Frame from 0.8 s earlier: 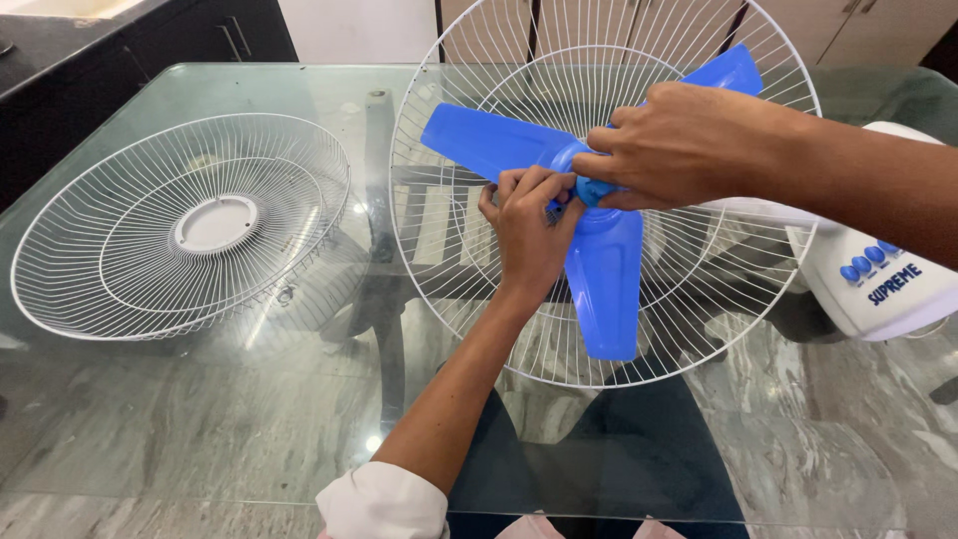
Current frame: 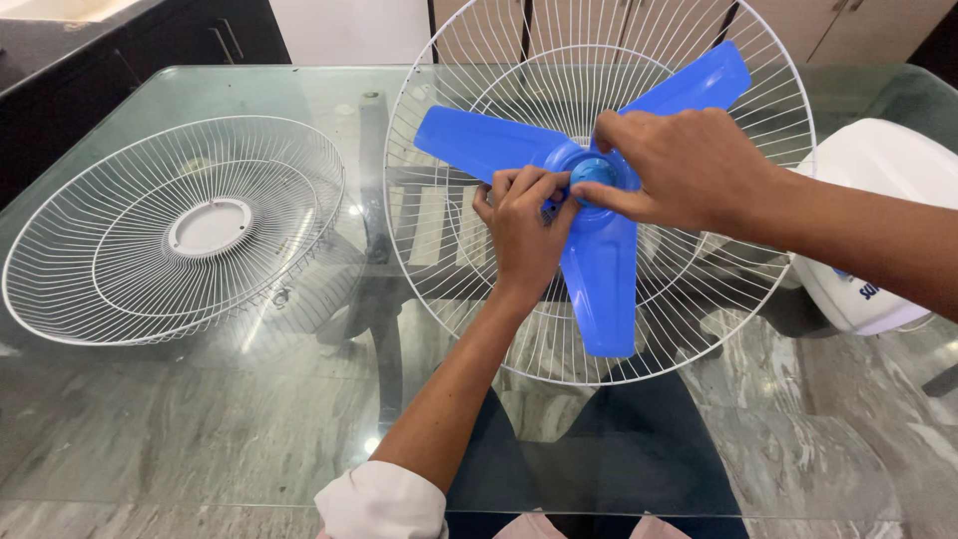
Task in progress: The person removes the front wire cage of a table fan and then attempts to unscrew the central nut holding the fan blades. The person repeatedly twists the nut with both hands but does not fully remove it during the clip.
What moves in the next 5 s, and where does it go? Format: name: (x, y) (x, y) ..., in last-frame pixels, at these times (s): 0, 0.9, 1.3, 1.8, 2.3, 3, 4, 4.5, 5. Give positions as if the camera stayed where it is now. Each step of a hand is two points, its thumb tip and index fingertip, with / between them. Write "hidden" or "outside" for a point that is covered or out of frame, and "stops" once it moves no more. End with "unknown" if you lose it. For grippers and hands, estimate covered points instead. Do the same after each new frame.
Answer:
left hand: (580, 201)/(571, 184) (588, 210)/(571, 163) (590, 212)/(576, 159) (589, 211)/(566, 166) (587, 211)/(575, 159) (588, 212)/(571, 162) stops
right hand: (588, 196)/(621, 159) (573, 197)/(630, 203) (611, 202)/(588, 166) (573, 191)/(628, 180) (612, 211)/(588, 157) (573, 187)/(633, 183) (574, 195)/(627, 173) (594, 221)/(603, 157) (584, 204)/(619, 168)

